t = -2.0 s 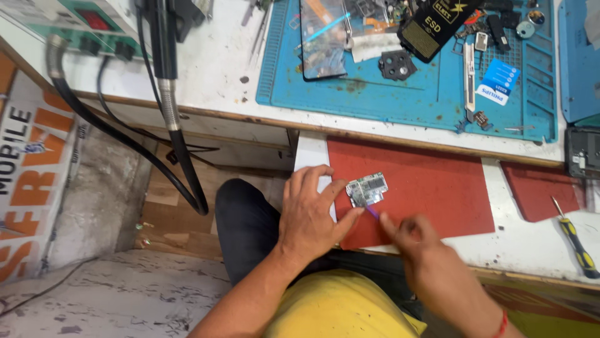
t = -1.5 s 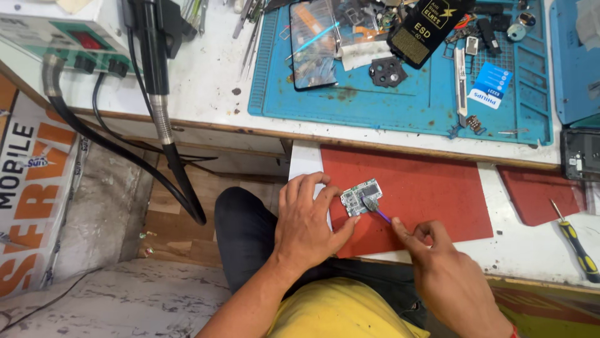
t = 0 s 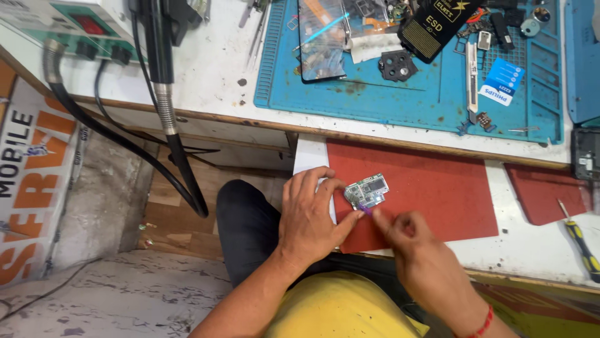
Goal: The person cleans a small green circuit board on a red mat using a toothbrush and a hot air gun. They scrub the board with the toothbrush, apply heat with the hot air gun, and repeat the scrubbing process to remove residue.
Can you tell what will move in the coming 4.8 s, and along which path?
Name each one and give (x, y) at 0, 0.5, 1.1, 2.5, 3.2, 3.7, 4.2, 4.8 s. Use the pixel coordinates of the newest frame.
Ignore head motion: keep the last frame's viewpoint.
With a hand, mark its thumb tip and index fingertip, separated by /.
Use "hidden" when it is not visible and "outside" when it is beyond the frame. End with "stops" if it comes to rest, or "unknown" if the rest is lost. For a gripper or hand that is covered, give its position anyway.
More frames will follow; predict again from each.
purple toothbrush: (367, 209) (372, 210) (387, 192) (392, 194) (394, 189) (381, 201) (391, 192) (377, 187)
right hand: (404, 240)/(381, 202) (401, 242)/(380, 205) (412, 236)/(393, 202) (421, 230)/(405, 195) (417, 236)/(400, 197) (411, 245)/(388, 206) (417, 239)/(393, 195) (409, 231)/(388, 191)

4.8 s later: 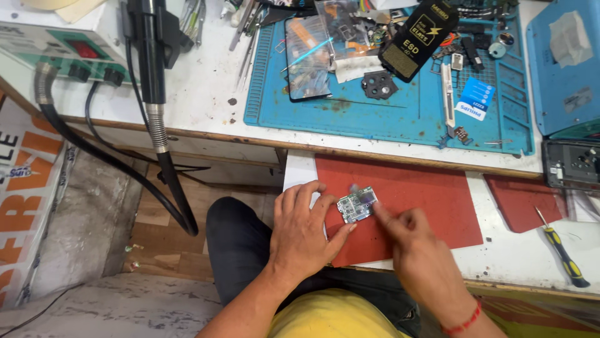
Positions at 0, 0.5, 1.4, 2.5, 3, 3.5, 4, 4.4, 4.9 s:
purple toothbrush: (367, 200) (380, 199) (357, 224) (362, 218) (351, 226) (348, 222) (342, 223) (362, 199) (355, 210)
right hand: (398, 242)/(376, 204) (405, 249)/(383, 209) (393, 250)/(371, 219) (388, 255)/(366, 220) (385, 253)/(363, 219) (382, 250)/(361, 217) (383, 253)/(360, 216) (385, 250)/(363, 213) (383, 249)/(364, 212)

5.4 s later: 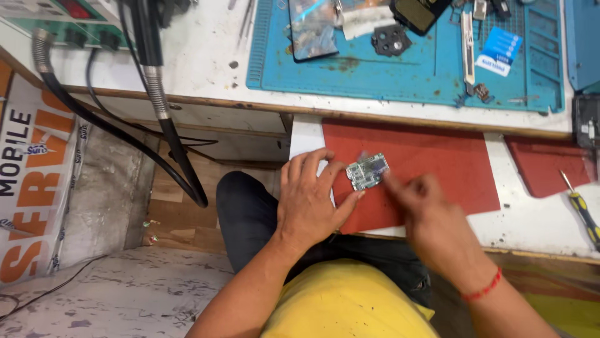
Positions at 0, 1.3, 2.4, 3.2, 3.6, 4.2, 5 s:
purple toothbrush: (379, 170) (390, 190) (381, 181) (380, 181) (365, 176) (380, 186) (392, 176)
left hand: (358, 195)/(343, 166) (364, 199)/(347, 170) (366, 196)/(349, 164) (369, 203)/(344, 174) (364, 202)/(347, 172) (362, 201)/(346, 174) (362, 193)/(345, 169)
right hand: (410, 215)/(383, 175) (428, 226)/(404, 181) (411, 213)/(389, 176) (412, 217)/(392, 178) (410, 226)/(380, 186) (418, 215)/(394, 183) (422, 217)/(401, 182)

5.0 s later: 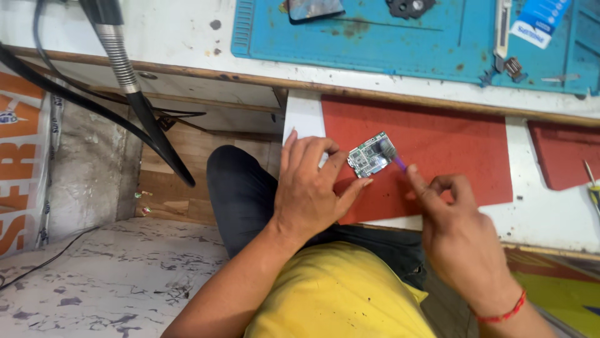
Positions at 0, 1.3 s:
purple toothbrush: (399, 163) (382, 155)
right hand: (429, 211)/(408, 171) (417, 193)/(392, 155)

